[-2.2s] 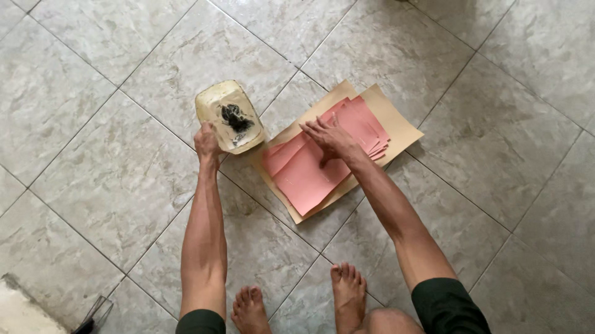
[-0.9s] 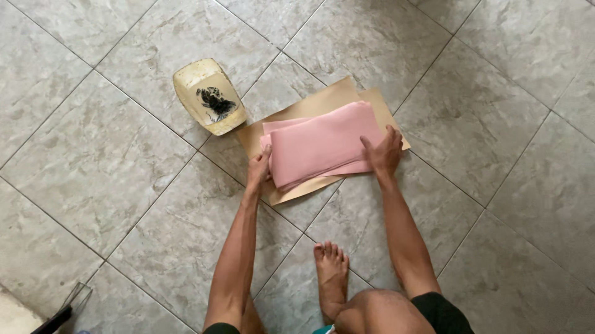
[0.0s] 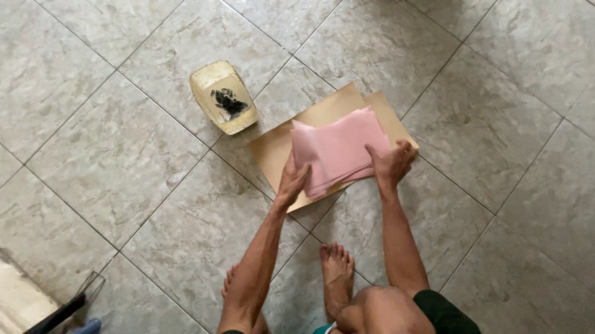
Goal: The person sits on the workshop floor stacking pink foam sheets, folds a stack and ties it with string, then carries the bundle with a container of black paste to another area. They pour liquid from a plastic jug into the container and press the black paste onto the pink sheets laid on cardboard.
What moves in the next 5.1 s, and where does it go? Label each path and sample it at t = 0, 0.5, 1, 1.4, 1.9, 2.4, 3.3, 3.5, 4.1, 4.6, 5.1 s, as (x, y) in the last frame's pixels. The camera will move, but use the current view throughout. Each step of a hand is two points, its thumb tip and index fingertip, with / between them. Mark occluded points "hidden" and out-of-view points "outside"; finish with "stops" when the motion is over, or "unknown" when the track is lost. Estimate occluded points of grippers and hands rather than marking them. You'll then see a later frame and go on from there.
cream plastic container with black paste: (224, 97) (224, 97) (224, 97) (224, 97) (224, 97) (224, 97) (224, 97) (225, 98) (341, 28) outside outside
stack of pink foam sheets: (338, 151) (331, 148) (324, 153) (325, 154) (325, 154) (325, 154) (325, 154) (325, 154) (325, 154) hidden hidden
left hand: (308, 165)/(299, 144) (288, 180)/(279, 164) (285, 170)/(278, 165) (325, 153)/(335, 152) (395, 164)/(391, 128) (536, 226)/(518, 153) (233, 118)/(236, 125) (229, 110)/(234, 112) (317, 97)/(315, 90) outside outside
right hand: (365, 148)/(396, 145) (379, 147)/(388, 135) (365, 151)/(378, 150) (405, 148)/(366, 124) (415, 161)/(400, 119) (506, 215)/(483, 157) (379, 179)/(381, 177) (345, 178)/(346, 172) (377, 69)/(390, 74) outside outside

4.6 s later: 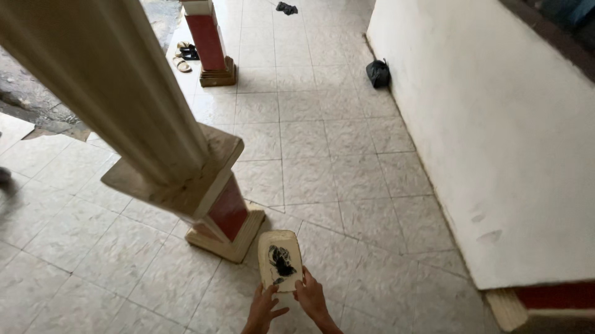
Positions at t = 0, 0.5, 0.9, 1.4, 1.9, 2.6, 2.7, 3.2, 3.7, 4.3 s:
cream plastic container with black paste: (280, 261) (329, 133) (332, 63) (318, 5) outside outside outside outside outside outside
left hand: (278, 284)/(269, 281) (321, 158)/(320, 155) (322, 90)/(323, 90) (314, 33)/(312, 35) outside/(290, 2) outside outside outside outside outside
right hand: (299, 280)/(302, 267) (336, 153)/(339, 150) (331, 82)/(344, 68) (324, 24)/(324, 18) outside outside outside outside outside outside

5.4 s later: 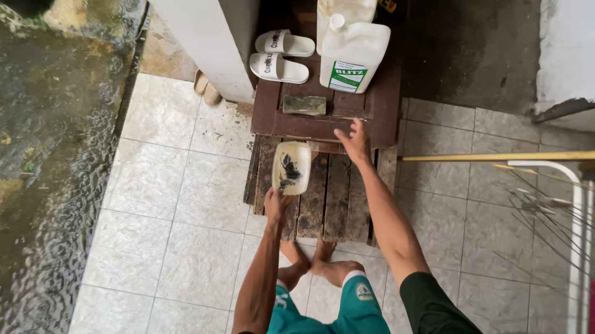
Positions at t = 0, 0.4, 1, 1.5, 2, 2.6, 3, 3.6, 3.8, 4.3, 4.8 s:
white plastic jug with green-striped label: (352, 56) (356, 53) (350, 80) (323, 183) (312, 200) (311, 203) (317, 207) (325, 203) (331, 204) stops
small white jug cap: (337, 21) (339, 20) (324, 38) (291, 150) (276, 164) (278, 165) (285, 176) (236, 196) (216, 200) (232, 195) (240, 189)
left hand: (279, 184)/(281, 179) (272, 177)/(271, 178) (268, 148)/(262, 141) (295, 153)/(301, 133) (297, 159)/(270, 155) (293, 155)/(274, 161) (303, 173)/(290, 162) (236, 181)/(251, 190) (217, 189)/(221, 195) (239, 187)/(242, 193) (250, 180)/(253, 187)
right hand: (331, 126)/(354, 109) (351, 78)/(389, 36) (348, 102)/(384, 67) (324, 203)/(352, 161) (316, 223)/(340, 183) (310, 227)/(339, 188) (320, 230)/(346, 194) (325, 216)/(348, 177) (328, 212)/(350, 173) (324, 206)/(345, 163) (325, 205)/(345, 161)

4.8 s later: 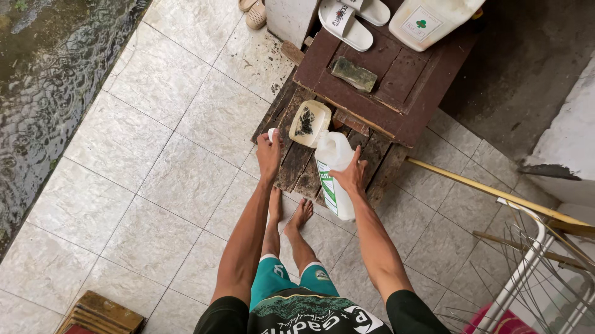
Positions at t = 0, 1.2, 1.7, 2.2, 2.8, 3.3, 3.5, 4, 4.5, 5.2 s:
white plastic jug with green-striped label: (336, 173) (338, 170) (340, 171) (339, 173) (340, 172) (335, 169) (337, 166) (352, 160) (360, 158) (377, 145)
small white jug cap: (272, 135) (312, 154) (319, 163) (319, 163) (321, 161) (321, 130) (325, 128) (350, 122) (363, 114) (401, 98)
left hand: (276, 127)/(273, 134) (326, 143)/(321, 140) (333, 154)/(328, 149) (333, 153)/(329, 151) (332, 154)/(329, 153) (324, 127)/(325, 111) (324, 130)/(333, 116) (347, 126)/(345, 103) (352, 115)/(359, 89) (370, 95)/(371, 76)
right hand: (328, 174)/(361, 143) (330, 166)/(362, 131) (329, 167)/(361, 131) (329, 167)/(364, 132) (330, 168)/(362, 132) (332, 183)/(361, 153) (334, 184)/(364, 156) (337, 179)/(376, 156) (342, 175)/(382, 153) (352, 166)/(398, 143)

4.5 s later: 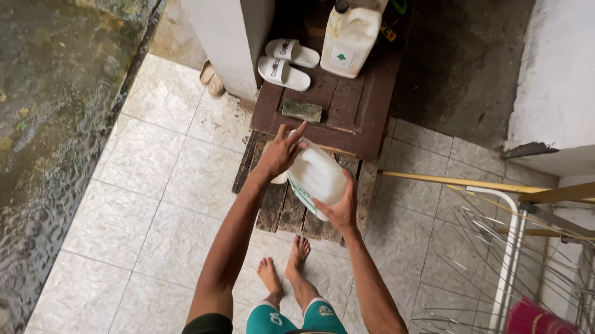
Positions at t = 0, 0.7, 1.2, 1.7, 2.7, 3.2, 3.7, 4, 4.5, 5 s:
cream plastic container with black paste: (275, 163) (275, 163) (275, 163) (275, 163) (277, 166) (268, 175) (188, 242) (140, 301) outside outside
white plastic jug with green-striped label: (316, 179) (322, 163) (327, 151) (334, 154) (344, 80) (334, 78) (334, 78) (334, 78) hidden hidden
small white jug cap: (297, 139) (308, 116) (313, 96) (325, 107) (335, 45) (348, 47) (348, 47) hidden hidden hidden
left hand: (305, 144)/(304, 120) (305, 122)/(302, 106) (317, 110)/(313, 96) (310, 105)/(303, 86) (270, 169)/(265, 159) (252, 189)/(252, 178) (196, 259)/(192, 250) (152, 320)/(149, 315) outside outside
right hand: (312, 201)/(343, 170) (315, 189)/(350, 157) (324, 179)/(362, 147) (338, 182)/(367, 148) (346, 96)/(383, 75) (283, 178)/(289, 164) (201, 266)/(167, 235) outside/(119, 332) outside outside

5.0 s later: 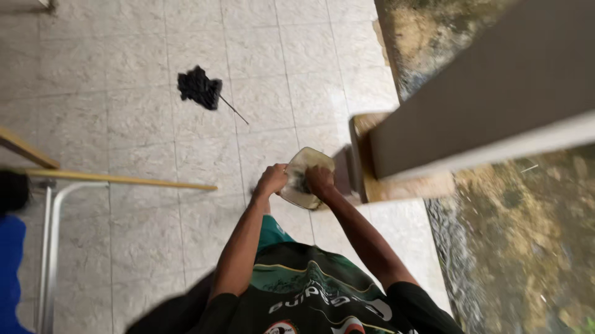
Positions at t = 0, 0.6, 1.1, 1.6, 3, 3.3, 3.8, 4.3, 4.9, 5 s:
cream plastic container with black paste: (306, 178) (272, 71) outside outside outside outside outside outside outside outside
left hand: (283, 175)/(291, 170) (256, 73)/(256, 72) (231, 3)/(231, 4) outside outside outside outside outside outside outside
right hand: (304, 177)/(309, 178) (252, 69)/(262, 59) outside outside outside outside outside outside outside outside

